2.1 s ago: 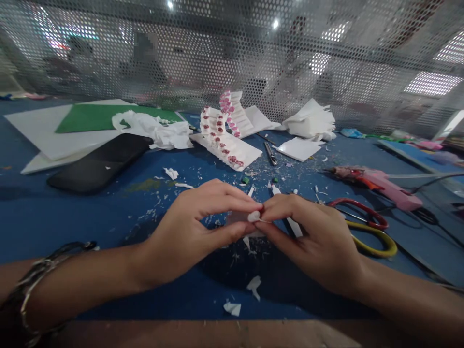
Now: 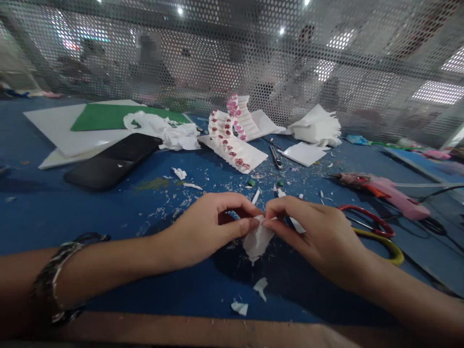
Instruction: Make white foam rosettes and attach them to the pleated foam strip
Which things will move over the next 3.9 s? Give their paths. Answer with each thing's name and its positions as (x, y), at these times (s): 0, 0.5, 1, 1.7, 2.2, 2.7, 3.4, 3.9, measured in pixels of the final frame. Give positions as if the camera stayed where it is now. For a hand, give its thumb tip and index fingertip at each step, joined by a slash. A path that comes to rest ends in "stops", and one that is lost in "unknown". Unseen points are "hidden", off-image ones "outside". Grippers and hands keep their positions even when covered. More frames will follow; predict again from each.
left hand: (260, 222)/(263, 226) (259, 220)/(265, 220) (258, 218)/(259, 206) (261, 229)/(268, 226) (263, 219)/(256, 221) (260, 222)/(261, 224) (259, 221)/(260, 224) (261, 213)/(254, 214)
right hand: (265, 220)/(269, 227) (268, 221)/(271, 226) (268, 215)/(273, 223) (269, 225)/(271, 231) (266, 234)/(265, 235) (270, 234)/(259, 232) (265, 223)/(263, 225) (267, 218)/(258, 223)

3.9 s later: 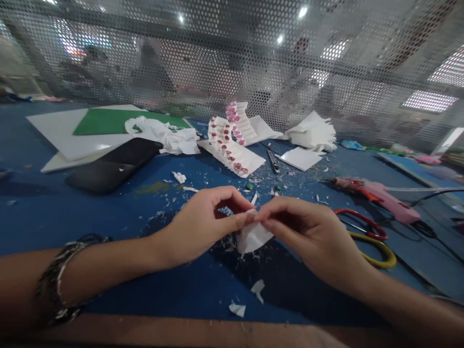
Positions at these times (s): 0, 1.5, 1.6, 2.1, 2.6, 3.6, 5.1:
white foam rosette piece: (253, 233) (250, 241) (251, 241) (249, 239) (248, 242) (252, 230) (257, 230)
left hand: (259, 216)/(252, 217) (259, 223)/(254, 223) (260, 224)/(255, 226) (257, 222)/(253, 224) (258, 225)/(253, 227) (251, 227)/(264, 200) (250, 231)/(259, 232)
right hand: (264, 220)/(255, 226) (261, 237)/(252, 230) (260, 239)/(252, 230) (261, 234)/(255, 231) (261, 226)/(261, 233) (266, 227)/(265, 232) (267, 233)/(266, 237)

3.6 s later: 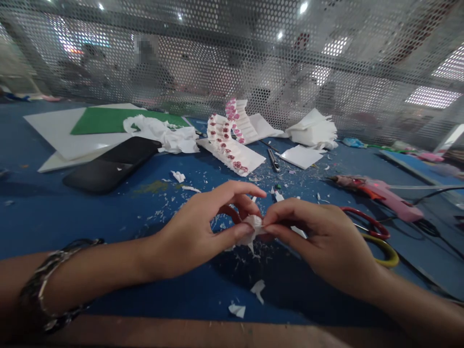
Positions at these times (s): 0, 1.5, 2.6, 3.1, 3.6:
white foam rosette piece: (252, 229) (257, 230) (245, 214) (246, 210) (249, 215)
pink hot glue gun: (378, 189) (378, 189) (376, 190) (349, 184) (308, 176)
left hand: (251, 227)/(264, 199) (250, 231)/(259, 232) (236, 227)/(247, 230) (236, 218)/(244, 218) (237, 218)/(246, 218)
right hand: (266, 226)/(265, 231) (267, 232)/(266, 237) (378, 193)/(390, 204) unknown

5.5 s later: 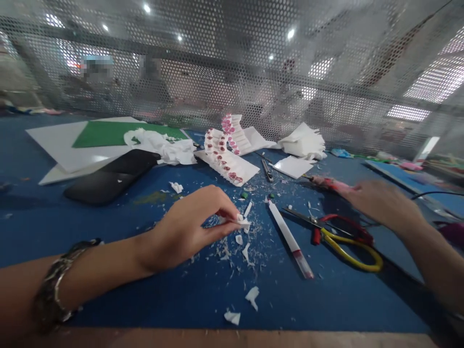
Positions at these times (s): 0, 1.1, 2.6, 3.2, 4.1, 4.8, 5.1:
white foam rosette piece: (242, 222) (246, 235) (249, 235) (242, 221) (239, 216) stops
pink hot glue gun: (339, 188) (341, 191) (341, 191) (343, 181) (297, 182) stops
left hand: (238, 223)/(235, 220) (244, 239)/(236, 239) (241, 231)/(241, 223) (231, 227)/(235, 240) (221, 222)/(224, 233) (223, 221)/(221, 234) (224, 219)/(217, 234)
right hand: (338, 185)/(349, 190) (256, 240)/(266, 244) (258, 246)/(267, 249) (347, 183)/(356, 198) (310, 204)/(311, 189) (310, 204)/(308, 192) (314, 201)/(311, 188)

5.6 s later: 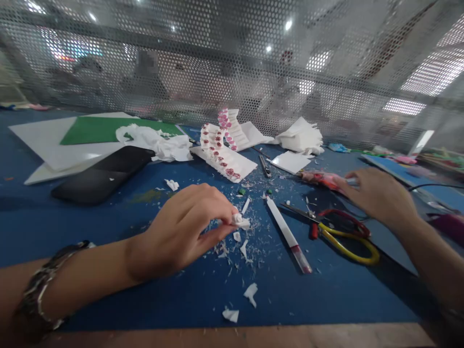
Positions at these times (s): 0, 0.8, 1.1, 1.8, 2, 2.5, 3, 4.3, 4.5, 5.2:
white foam rosette piece: (240, 221) (246, 231) (246, 232) (246, 238) (246, 239) (242, 228) (243, 227) (249, 228) stops
left hand: (228, 223)/(227, 228) (232, 235)/(233, 241) (235, 238)/(240, 241) (238, 238)/(241, 241) (233, 241)/(239, 248) (234, 233)/(240, 229) (235, 232)/(239, 228) (232, 235)/(248, 242) (232, 234)/(249, 245) (231, 238)/(250, 247)
right hand: (330, 183)/(343, 188) (252, 243)/(280, 250) (253, 240)/(281, 249) (259, 242)/(284, 252) (260, 242)/(283, 250) (279, 219)/(279, 227) (254, 242)/(255, 237) (256, 241)/(254, 240) (258, 242)/(254, 240) (264, 244)/(270, 253)

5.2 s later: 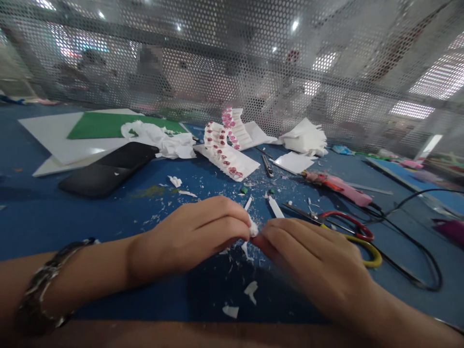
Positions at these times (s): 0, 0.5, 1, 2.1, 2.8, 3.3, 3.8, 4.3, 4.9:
white foam rosette piece: (252, 228) (243, 221) (247, 222) (248, 233) (246, 237) (252, 231) stops
left hand: (234, 235)/(252, 244) (235, 220)/(236, 220) (240, 218)/(238, 207) (235, 236)/(247, 228) (237, 240)/(240, 235) (234, 228)/(244, 222) (237, 212)/(231, 216) (243, 236)/(249, 232) (239, 216)/(239, 224)
right hand: (266, 242)/(271, 251) (265, 230)/(274, 246) (249, 242)/(246, 222) (252, 240)/(259, 240) (249, 246)/(258, 246) (256, 238)/(265, 238) (258, 240)/(269, 239) (254, 242)/(263, 244) (254, 243)/(267, 243)

